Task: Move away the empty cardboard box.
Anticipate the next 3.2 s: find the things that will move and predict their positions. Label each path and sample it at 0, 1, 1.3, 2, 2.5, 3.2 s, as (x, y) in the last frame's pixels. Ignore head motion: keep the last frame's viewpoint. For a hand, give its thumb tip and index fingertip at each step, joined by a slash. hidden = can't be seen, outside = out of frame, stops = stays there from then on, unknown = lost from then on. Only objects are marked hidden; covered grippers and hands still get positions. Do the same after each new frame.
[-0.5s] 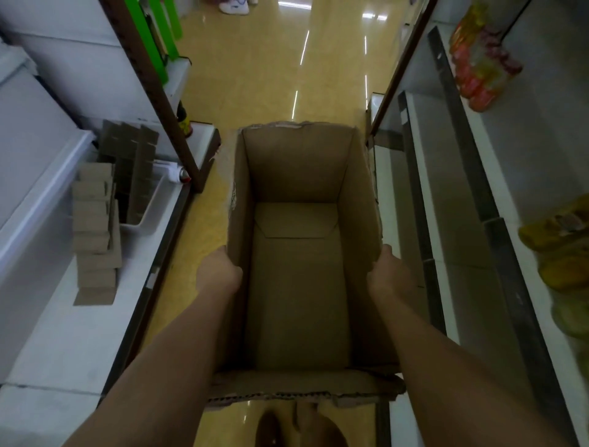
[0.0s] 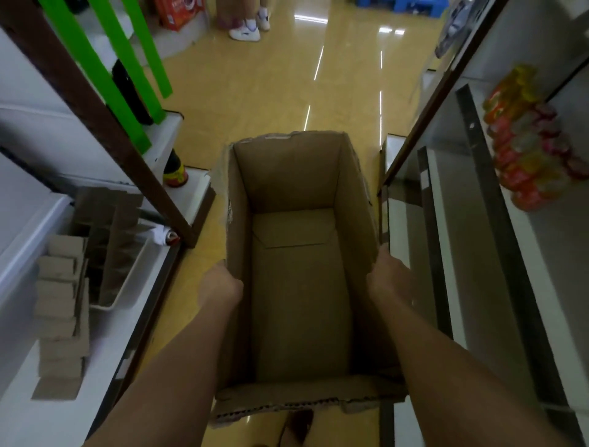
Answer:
empty brown cardboard box: (302, 275) (285, 96) (289, 59) (239, 18) (182, 6) (131, 31)
left hand: (232, 279)/(229, 268) (243, 106)/(238, 107) (252, 74)/(246, 77) (211, 35)/(207, 38) (162, 25)/(160, 26) (117, 48)/(111, 51)
right hand: (376, 267)/(381, 248) (329, 80)/(330, 78) (328, 38)/(328, 38) outside outside (146, 12)/(145, 12)

